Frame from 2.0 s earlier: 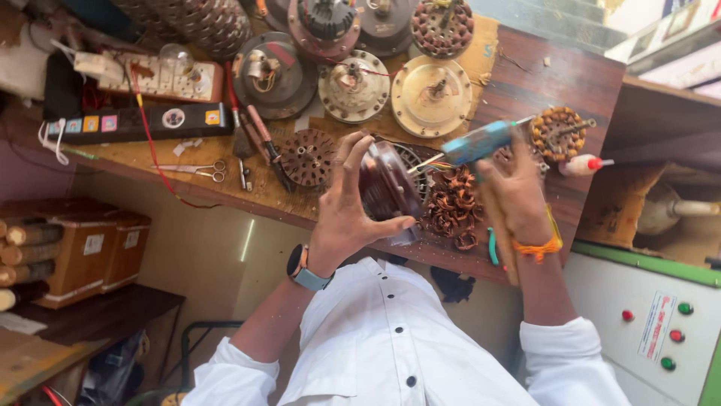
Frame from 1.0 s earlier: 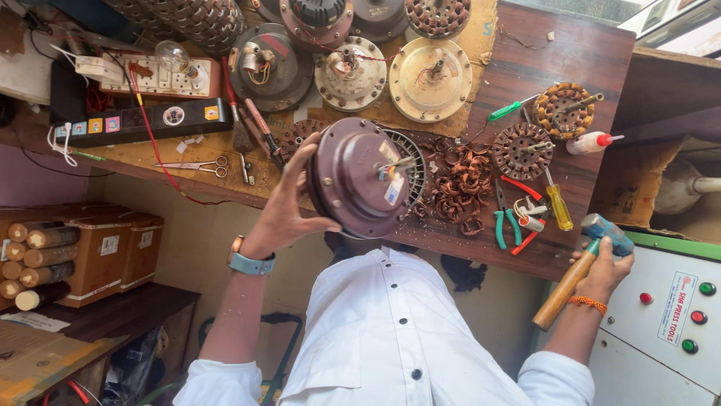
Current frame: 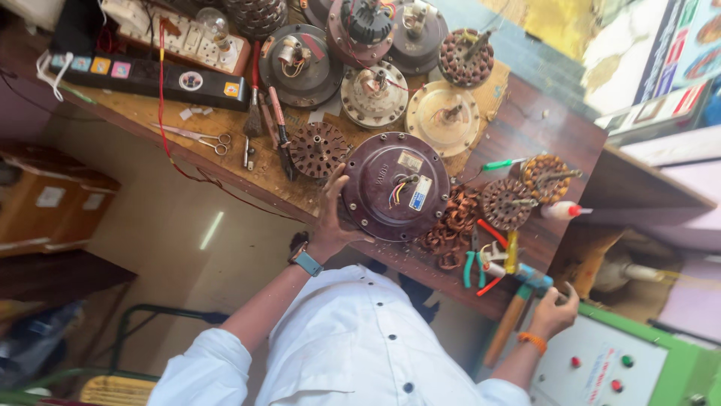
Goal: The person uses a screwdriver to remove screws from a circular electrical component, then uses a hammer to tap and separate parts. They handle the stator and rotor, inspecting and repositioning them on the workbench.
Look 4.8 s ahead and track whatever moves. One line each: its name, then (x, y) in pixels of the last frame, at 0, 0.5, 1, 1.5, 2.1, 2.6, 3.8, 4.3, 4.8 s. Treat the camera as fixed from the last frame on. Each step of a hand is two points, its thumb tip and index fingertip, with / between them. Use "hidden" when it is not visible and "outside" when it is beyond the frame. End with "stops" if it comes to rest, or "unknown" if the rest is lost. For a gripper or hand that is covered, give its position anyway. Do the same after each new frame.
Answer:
maroon motor top cover with stickers: (397, 186) (414, 175) (420, 180) (417, 180) (418, 185) (410, 176) (596, 244) (576, 274) (536, 126)
maroon bowl-shaped motor bottom cover: hidden hidden hidden hidden hidden hidden (415, 177) (402, 176) (400, 174)
left hand: (377, 241)/(344, 176) (375, 223)/(365, 189) (413, 178)/(419, 165) (433, 182)/(446, 161) (451, 174)/(450, 169) (367, 205)/(374, 129) (385, 180)/(391, 136) (357, 166)/(360, 154) (326, 181)/(326, 166)
right hand: (552, 277)/(566, 269) (421, 202)/(425, 187) (437, 170)/(440, 159) (474, 171)/(470, 167) (505, 214)/(494, 213) (471, 211)/(464, 203) (603, 286)/(648, 274) (586, 297)/(618, 287) (539, 134)/(553, 115)

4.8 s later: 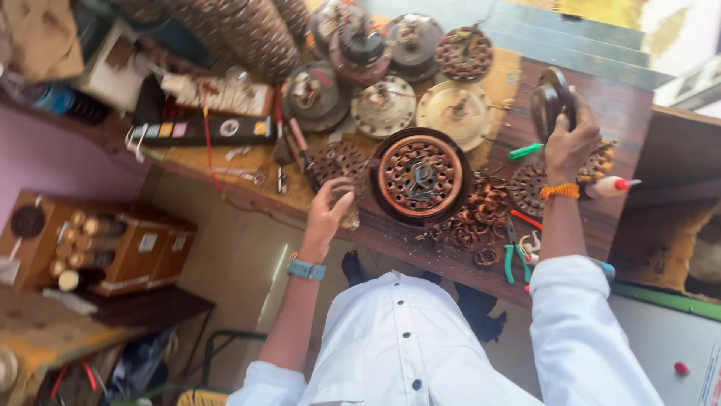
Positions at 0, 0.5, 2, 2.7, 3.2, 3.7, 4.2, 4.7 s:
maroon motor top cover with stickers: (553, 105) (525, 119) (520, 124) stops
maroon bowl-shaped motor bottom cover: (419, 177) (421, 179) (421, 178) (421, 178) (421, 178) (423, 177) (463, 183) (526, 232)
copper-wound stator with shaft: (420, 176) (420, 176) (420, 176) (420, 176) (420, 176) (423, 176) (461, 181) (509, 233)
copper-coloured rotor ring: (420, 176) (420, 176) (577, 128) (530, 127) stops
blue-grey cylindrical stand with slotted rim: hidden hidden hidden hidden hidden (400, 201) (425, 186) (439, 170)
left hand: (350, 194)/(349, 181) (395, 216)/(386, 160) (377, 162)/(370, 134) (344, 211)/(352, 210) (359, 179)/(364, 176) (371, 198)/(376, 197) (407, 194)/(408, 188) (422, 153)/(419, 142)
right hand: (562, 113)/(573, 90) (505, 134)/(504, 115) (637, 142)/(621, 116) (498, 135)/(504, 118) (478, 167)/(473, 156) (445, 171)/(445, 159) (520, 175)/(512, 166) (555, 233)/(556, 220)

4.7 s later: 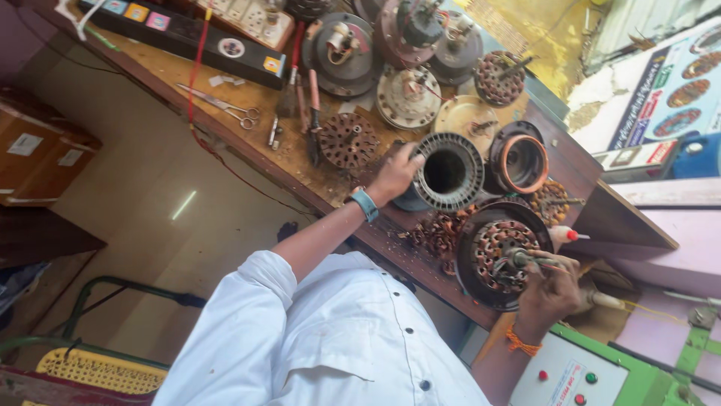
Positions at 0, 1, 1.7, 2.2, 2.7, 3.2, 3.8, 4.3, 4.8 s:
blue-headed hammer with wooden handle: (517, 308) (517, 308) (517, 308) (517, 308) (517, 308) (520, 313) (514, 310) (507, 322) (486, 330)
maroon bowl-shaped motor bottom cover: (504, 255) (460, 259) (432, 242) (388, 219) (382, 216) (378, 219) (361, 208) (359, 207) (384, 207)
copper-wound stator with shaft: (506, 256) (460, 262) (426, 243) (388, 212) stops
blue-grey cylindrical stand with slotted rim: (439, 175) (406, 111) outside outside outside outside stops
left hand: (425, 152)/(421, 139) (329, 117)/(330, 99) outside outside outside (181, 87)/(186, 93) (338, 207)/(333, 179) (329, 228)/(321, 207) (373, 195)/(377, 197)
right hand: (530, 263)/(536, 253) (477, 259)/(481, 255) (449, 248)/(451, 237) (399, 228)/(399, 214) (406, 225)/(412, 210) (516, 304)/(526, 306) (497, 298)/(549, 310) (516, 296)/(516, 289) (483, 315)/(525, 306)

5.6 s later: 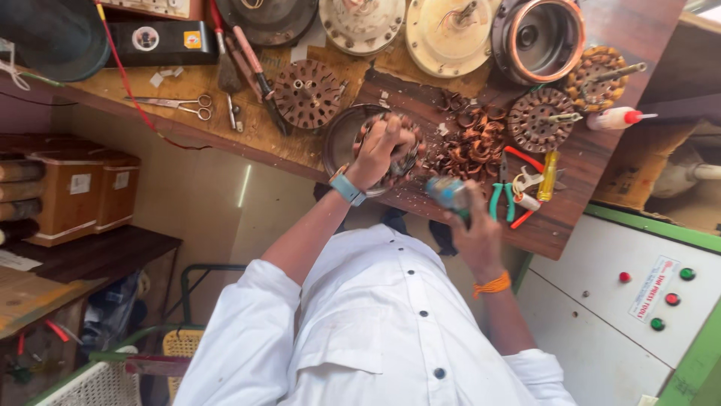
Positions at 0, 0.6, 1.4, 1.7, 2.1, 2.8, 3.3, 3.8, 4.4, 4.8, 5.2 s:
blue-headed hammer with wooden handle: (464, 217) (572, 233) hidden hidden hidden (579, 221) stops
maroon bowl-shaped motor bottom cover: (358, 144) (377, 156) stops
copper-wound stator with shaft: (389, 147) (304, 160) (240, 181) (243, 187) (267, 184) (276, 178) (280, 177) (277, 182) (310, 174) (329, 179) (328, 180)
left hand: (392, 126)/(392, 143) (155, 132)/(206, 173) (99, 181)/(146, 222) (101, 191)/(148, 231) (118, 174)/(168, 217) (126, 165)/(174, 210) (129, 160)/(177, 204) (128, 171)/(180, 212) (166, 146)/(215, 189) (181, 147)/(232, 190) (186, 146)/(231, 191)
right hand: (445, 210)/(473, 177) (600, 209)/(607, 203) unknown

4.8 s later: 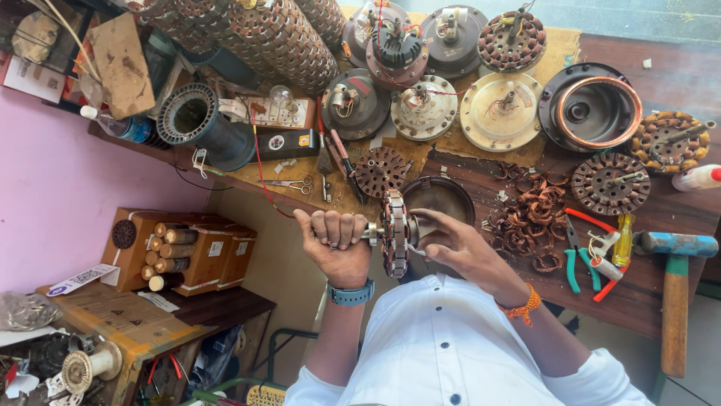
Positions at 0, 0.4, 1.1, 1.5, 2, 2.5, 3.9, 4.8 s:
copper-wound stator with shaft: (394, 233) (395, 236) (439, 238) (466, 223) (481, 211) (426, 206) (429, 217) (460, 236)
left hand: (294, 210)/(323, 241) (297, 210)/(322, 242) (341, 193)/(365, 231) (390, 192)/(392, 184) (464, 235)/(467, 201) (401, 205)/(411, 201) (420, 222)/(418, 218) (441, 252)/(442, 231)
right hand: (427, 247)/(414, 216) (449, 240)/(448, 222) (469, 262)/(453, 180) (516, 203)/(453, 198) (532, 196)/(475, 192) (488, 234)/(461, 215) (439, 239)/(442, 206) (472, 233)/(445, 208)

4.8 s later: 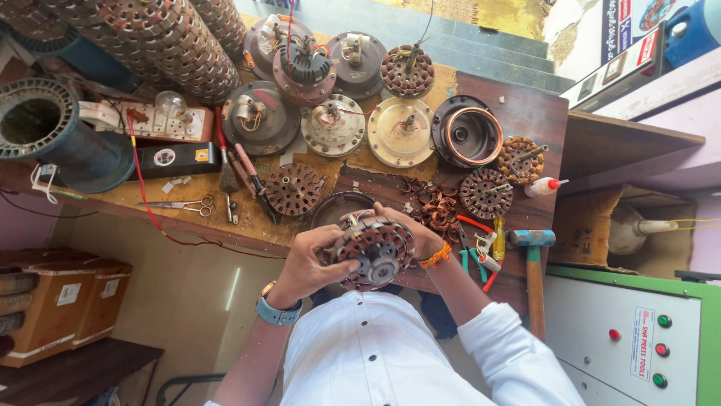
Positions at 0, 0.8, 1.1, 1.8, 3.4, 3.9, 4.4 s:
maroon bowl-shaped motor bottom cover: (341, 220) (341, 220) (341, 220) (341, 220) (160, 274) (223, 254) (332, 239)
copper-wound stator with shaft: (373, 249) (407, 223) (412, 232) (426, 214) hidden (507, 246) (537, 255)
left hand: (358, 267)/(356, 247) (346, 256)/(341, 225) (304, 265)/(302, 258) (307, 271)/(313, 263) (201, 245)/(254, 252) (234, 253)/(261, 242) (300, 240)/(300, 234)
right hand: (383, 245)/(356, 223) (416, 213)/(416, 199) (426, 229)/(425, 218) (458, 202)/(455, 194) unknown

